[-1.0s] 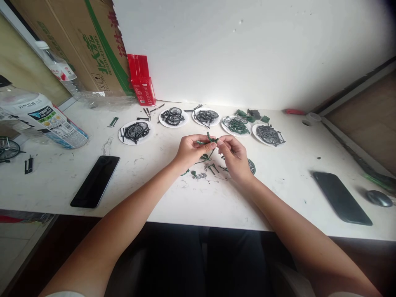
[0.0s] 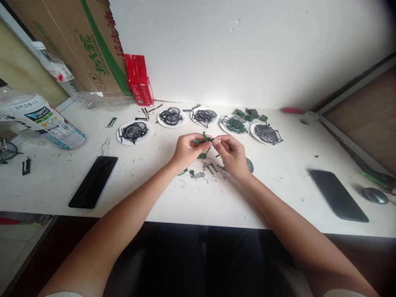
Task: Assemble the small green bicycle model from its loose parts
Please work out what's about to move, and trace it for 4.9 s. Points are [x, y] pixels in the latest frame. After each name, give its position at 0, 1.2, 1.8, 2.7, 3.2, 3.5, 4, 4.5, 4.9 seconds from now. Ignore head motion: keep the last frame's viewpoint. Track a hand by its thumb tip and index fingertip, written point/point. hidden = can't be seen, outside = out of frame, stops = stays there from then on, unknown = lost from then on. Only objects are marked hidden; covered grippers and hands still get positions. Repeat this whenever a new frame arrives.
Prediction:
small green bicycle frame: [204, 141] [202, 142] [194, 142] [187, 151] stops
left hand: [215, 143]/[211, 138] [213, 145]/[210, 140] [202, 134]/[202, 135] [194, 146]/[194, 149] [195, 148]/[194, 151] stops
right hand: [214, 141]/[214, 143] [213, 143]/[210, 145] [226, 134]/[222, 132] [211, 146]/[204, 146] stops

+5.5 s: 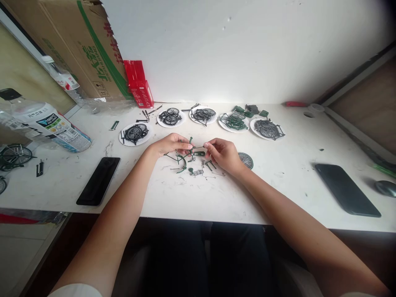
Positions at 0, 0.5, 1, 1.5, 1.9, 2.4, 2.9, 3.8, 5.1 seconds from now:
small green bicycle frame: [187, 150] [187, 150] [187, 151] [187, 151] [187, 150] [188, 140] [192, 139] stops
small thin screwdriver: [202, 147] [202, 147] [202, 147] [202, 148] [203, 147] [205, 144] stops
left hand: [194, 148]/[194, 149] [193, 148]/[194, 149] [194, 149]/[194, 149] [194, 148]/[194, 149] [194, 149]/[195, 150] [199, 146]/[196, 140] [200, 141]/[199, 139] [199, 139]/[202, 136] [195, 139]/[200, 137]
right hand: [204, 143]/[206, 150] [204, 144]/[205, 150] [204, 145]/[210, 152] [203, 146]/[208, 150] [203, 146]/[211, 151] [206, 143]/[206, 147] [209, 140]/[209, 153] [211, 139]/[215, 146] [207, 141]/[206, 154]

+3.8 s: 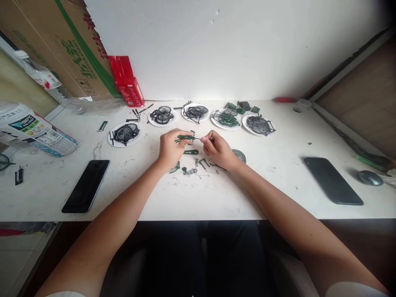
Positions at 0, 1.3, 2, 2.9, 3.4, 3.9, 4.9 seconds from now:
right hand: [202, 137]/[207, 144] [199, 140]/[199, 153] [201, 136]/[200, 148] [201, 139]/[202, 150] [198, 139]/[200, 146] [197, 142]/[198, 148] [202, 139]/[207, 141]

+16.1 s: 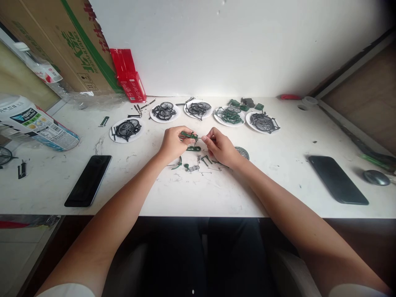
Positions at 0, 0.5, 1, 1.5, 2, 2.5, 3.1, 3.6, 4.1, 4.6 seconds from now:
right hand: [202, 137]/[209, 142] [201, 137]/[208, 142] [200, 138]/[204, 147] [200, 138]/[202, 148] stops

